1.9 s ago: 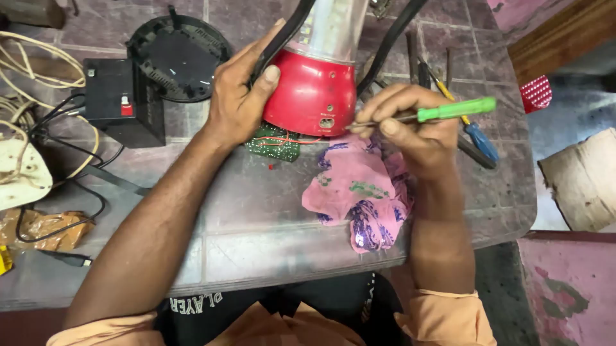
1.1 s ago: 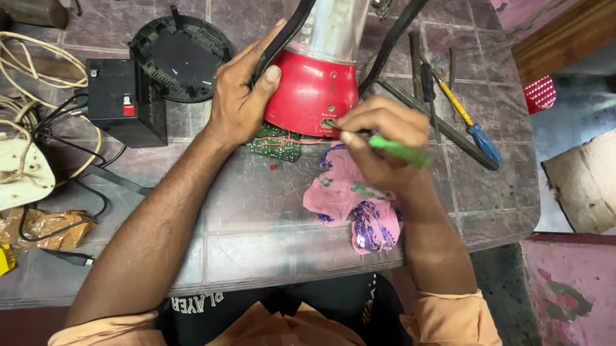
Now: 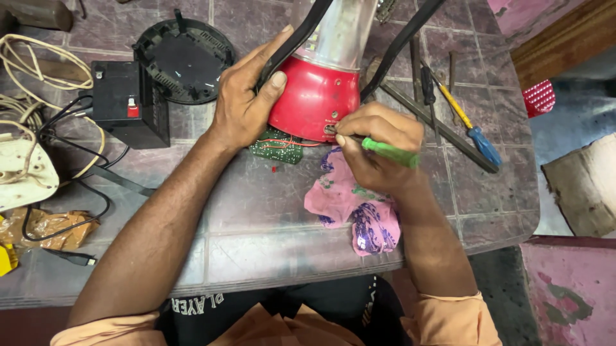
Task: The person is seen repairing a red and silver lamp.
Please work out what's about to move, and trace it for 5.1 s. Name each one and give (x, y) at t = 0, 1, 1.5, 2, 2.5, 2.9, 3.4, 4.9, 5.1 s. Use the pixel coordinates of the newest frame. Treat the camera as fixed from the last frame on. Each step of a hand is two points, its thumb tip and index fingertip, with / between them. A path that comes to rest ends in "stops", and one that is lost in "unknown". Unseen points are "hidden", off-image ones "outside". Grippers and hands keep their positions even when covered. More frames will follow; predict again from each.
red and silver lamp: (323, 71) (326, 74) (325, 73) (326, 74) (323, 72) (319, 69) (322, 69) (323, 55) (322, 55)
green-handled screwdriver: (373, 146) (411, 146) (385, 151) (405, 147) (384, 146) (383, 151) (403, 143) (437, 118) (433, 116)
left hand: (283, 75)/(285, 33) (290, 79)/(291, 34) (286, 77)/(288, 34) (287, 78)/(289, 33) (285, 76)/(286, 32) (280, 71)/(281, 29) (280, 73)/(283, 31) (280, 59)/(282, 24) (282, 62)/(283, 29)
right hand: (341, 130)/(343, 131) (373, 128)/(376, 130) (349, 134)/(351, 133) (366, 130)/(371, 131) (351, 128)/(353, 129) (341, 131)/(350, 134) (360, 129)/(367, 124) (390, 100)/(401, 101) (389, 104)/(397, 100)

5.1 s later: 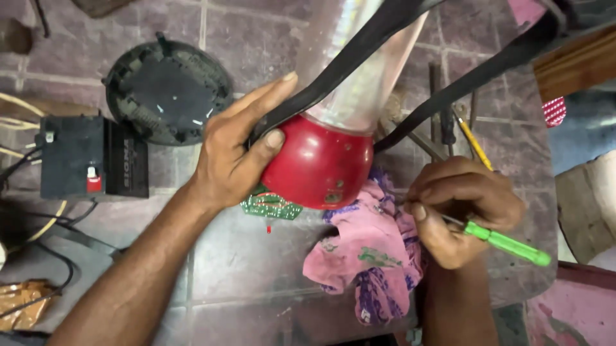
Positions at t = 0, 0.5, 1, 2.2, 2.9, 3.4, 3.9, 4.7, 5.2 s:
red and silver lamp: (334, 123) (336, 130) (338, 129) (331, 147) (332, 151) (325, 139) (328, 136) (325, 127) (310, 113)
green-handled screwdriver: (477, 231) (465, 261) (461, 253) (421, 251) (412, 261) (417, 257) (393, 285) (390, 234) (417, 162)
left hand: (281, 133)/(284, 81) (278, 141)/(282, 81) (278, 139)/(285, 81) (275, 151)/(279, 95) (275, 151)/(281, 94) (270, 142)/(274, 85) (272, 140)/(274, 84) (270, 135)/(268, 78) (248, 118)/(252, 72)
right hand: (417, 200)/(428, 193) (417, 212)/(431, 220) (398, 219)/(406, 227) (362, 229)/(376, 230) (360, 251)/(365, 253) (364, 234)/(371, 233) (355, 256)/(358, 253) (357, 218)/(361, 216) (407, 193)/(409, 185)

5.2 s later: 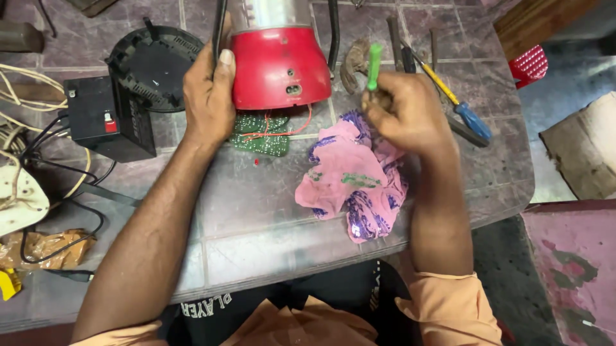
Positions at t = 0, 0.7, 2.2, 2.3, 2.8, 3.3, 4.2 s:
red and silver lamp: (275, 46) (276, 53) (286, 58) stops
green-handled screwdriver: (372, 79) (376, 72) (379, 112) (381, 111) (359, 132) (355, 120) (361, 124)
pink patterned cloth: (352, 176) (353, 177) (314, 160) (314, 160) (310, 163) stops
left hand: (227, 53)/(225, 22) (227, 57)/(225, 24) (244, 64)/(237, 22) stops
right hand: (370, 107)/(372, 101) (369, 104)/(367, 99) (330, 108)/(338, 102) (332, 109)/(340, 103) (317, 112)/(324, 110) (315, 103)/(325, 105) (318, 110)/(316, 99)

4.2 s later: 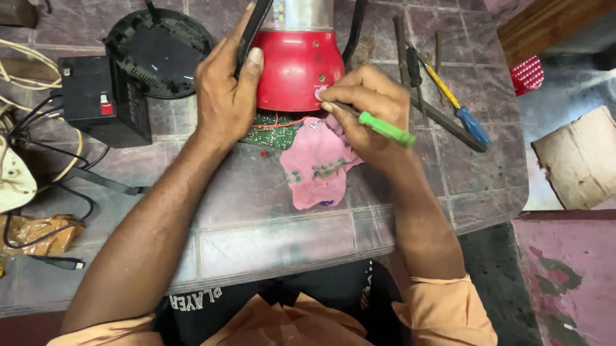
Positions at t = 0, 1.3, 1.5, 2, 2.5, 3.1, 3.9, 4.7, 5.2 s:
green-handled screwdriver: (369, 120) (367, 112) (357, 121) (408, 74) (376, 121) (372, 104) (401, 81) (361, 136) (355, 126)
left hand: (258, 51)/(249, 12) (260, 56)/(253, 12) (261, 54)/(250, 9) (249, 52)/(244, 12) (258, 53)/(251, 11) (255, 53)/(246, 10) (242, 51)/(240, 15) (250, 54)/(247, 14) (254, 55)/(249, 15)
right hand: (326, 104)/(326, 93) (325, 104)/(330, 100) (325, 101)/(330, 101) (354, 97)/(361, 84) (328, 108)/(334, 109) (325, 104)/(331, 100) (345, 113)/(352, 105) (320, 117)/(324, 116) (317, 108)/(320, 111)

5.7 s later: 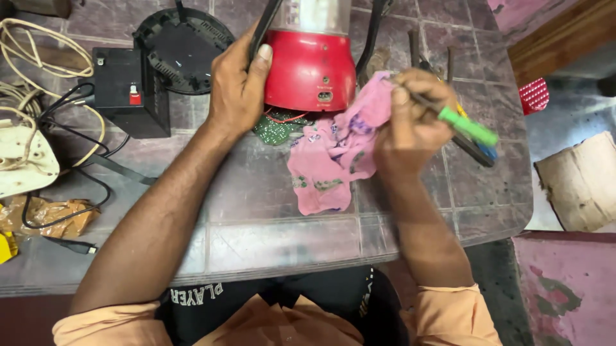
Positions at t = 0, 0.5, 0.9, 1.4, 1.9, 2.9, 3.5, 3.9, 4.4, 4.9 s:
red and silver lamp: (310, 47) (311, 52) (315, 52) (318, 53) (320, 54) (313, 52) (318, 56) (320, 66) stops
green-handled screwdriver: (448, 115) (396, 139) (370, 142) (387, 140) (366, 135) (387, 144) (373, 146) (371, 138) (381, 121) (402, 127)
pink patterned cloth: (334, 154) (324, 163) (322, 162) (323, 162) (320, 163) (322, 164) (320, 164) (323, 166) stops
left hand: (267, 48)/(265, 16) (268, 51)/(268, 17) (272, 51)/(271, 14) (276, 53)/(274, 15) (280, 55)/(278, 15) (269, 49)/(268, 15) (276, 55)/(276, 18) (272, 53)/(279, 22) (265, 48)/(271, 23) (267, 51)/(274, 25)
right hand: (398, 90)/(415, 86) (362, 118)/(358, 117) (339, 117)/(338, 115) (350, 115)/(353, 115) (342, 110)/(344, 113) (347, 123)/(348, 123) (340, 120)/(340, 119) (332, 129)/(331, 125) (345, 158)/(344, 145) (347, 133)/(356, 129)

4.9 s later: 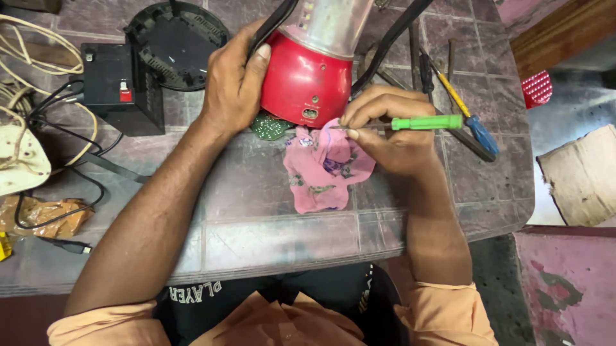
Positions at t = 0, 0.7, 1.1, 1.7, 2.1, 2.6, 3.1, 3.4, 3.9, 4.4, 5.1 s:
red and silver lamp: (315, 58) (315, 57) (318, 55) (313, 51) (311, 46) (308, 46) (313, 49) (314, 52) (318, 54) (320, 54) (316, 52)
green-handled screwdriver: (402, 124) (360, 147) (349, 143) (362, 118) (433, 70) (402, 103) (377, 125) (365, 132) (348, 135) (423, 87) (382, 109)
right hand: (346, 130)/(355, 126) (328, 129)/(324, 126) (325, 119)/(323, 120) (328, 106)/(331, 105) (386, 92)/(395, 80) (352, 110)/(359, 108) (341, 107)/(343, 105) (338, 111)/(335, 111) (332, 115)/(328, 113) (376, 121)/(380, 114) (342, 111)/(343, 109)

